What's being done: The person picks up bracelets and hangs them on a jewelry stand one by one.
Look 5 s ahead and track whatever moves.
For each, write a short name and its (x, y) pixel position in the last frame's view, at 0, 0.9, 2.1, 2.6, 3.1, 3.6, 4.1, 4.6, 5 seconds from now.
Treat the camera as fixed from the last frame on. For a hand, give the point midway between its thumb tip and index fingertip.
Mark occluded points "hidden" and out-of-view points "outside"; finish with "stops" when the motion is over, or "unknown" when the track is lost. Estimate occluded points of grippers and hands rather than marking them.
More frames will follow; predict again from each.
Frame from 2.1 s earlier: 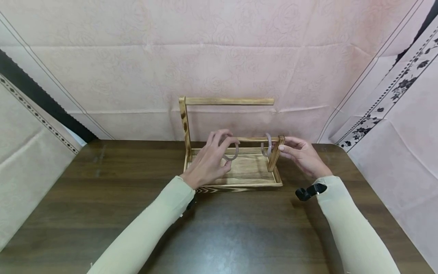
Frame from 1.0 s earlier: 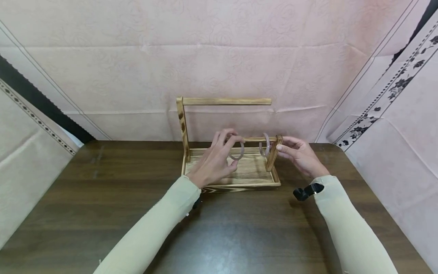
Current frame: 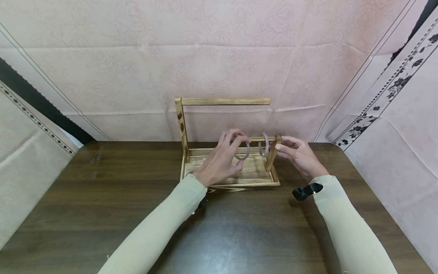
left hand: (244, 152) (247, 152) (249, 150) (248, 150) (241, 152) (214, 145) (184, 141) (166, 130) (174, 130)

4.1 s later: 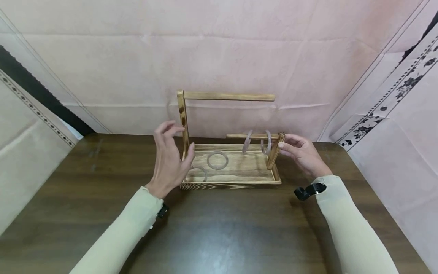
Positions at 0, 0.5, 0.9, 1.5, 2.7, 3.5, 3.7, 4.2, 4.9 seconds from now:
left hand: (186, 136) (167, 124) (175, 125) (179, 128) (186, 132) stops
right hand: (277, 142) (277, 141) (276, 143) (277, 144) (268, 164) (239, 174) (233, 174) (219, 171) (207, 164)

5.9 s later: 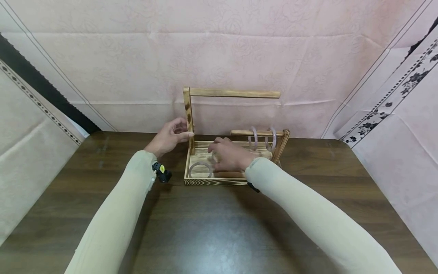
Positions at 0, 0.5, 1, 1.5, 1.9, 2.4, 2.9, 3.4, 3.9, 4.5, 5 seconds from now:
right hand: (209, 160) (209, 160) (212, 161) (216, 166) (215, 170) (213, 170) (213, 167) (214, 164) stops

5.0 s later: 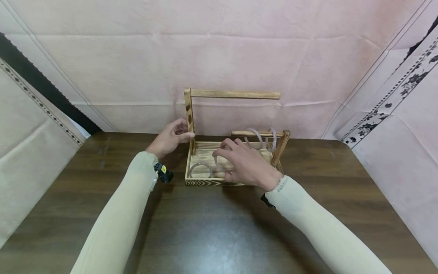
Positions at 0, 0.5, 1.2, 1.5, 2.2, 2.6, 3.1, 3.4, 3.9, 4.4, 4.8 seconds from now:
pale translucent bangle: (225, 161) (229, 158) (231, 156) (232, 153) (237, 145) (241, 139) (246, 132) (250, 128) (258, 123) (262, 120) (265, 118)
right hand: (217, 166) (222, 163) (222, 159) (225, 157) (230, 148) (234, 142) (239, 135) (242, 129) (249, 123) (254, 119) (257, 117)

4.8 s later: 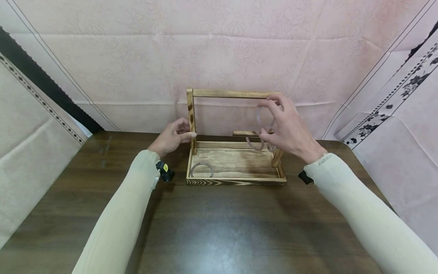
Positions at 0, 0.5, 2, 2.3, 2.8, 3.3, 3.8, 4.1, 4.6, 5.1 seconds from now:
pale translucent bangle: (267, 118) (274, 115) (281, 106) (278, 104) (271, 103) (269, 102) (265, 102) (263, 102) (257, 102) (250, 102)
right hand: (259, 117) (267, 116) (275, 106) (272, 105) (265, 105) (263, 105) (260, 103) (257, 104) (251, 104) (244, 104)

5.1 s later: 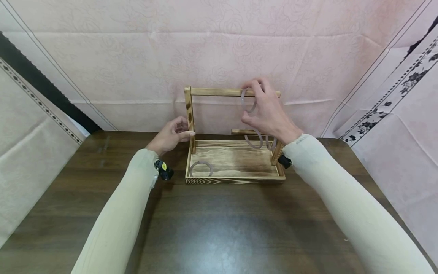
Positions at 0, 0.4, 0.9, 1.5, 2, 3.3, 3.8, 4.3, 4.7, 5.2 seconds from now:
pale translucent bangle: (248, 100) (245, 100) (242, 100) (236, 100) (231, 101) (225, 101) stops
right hand: (243, 102) (240, 102) (236, 102) (230, 103) (225, 104) (218, 104) (224, 103) (238, 106) (244, 111) (253, 117)

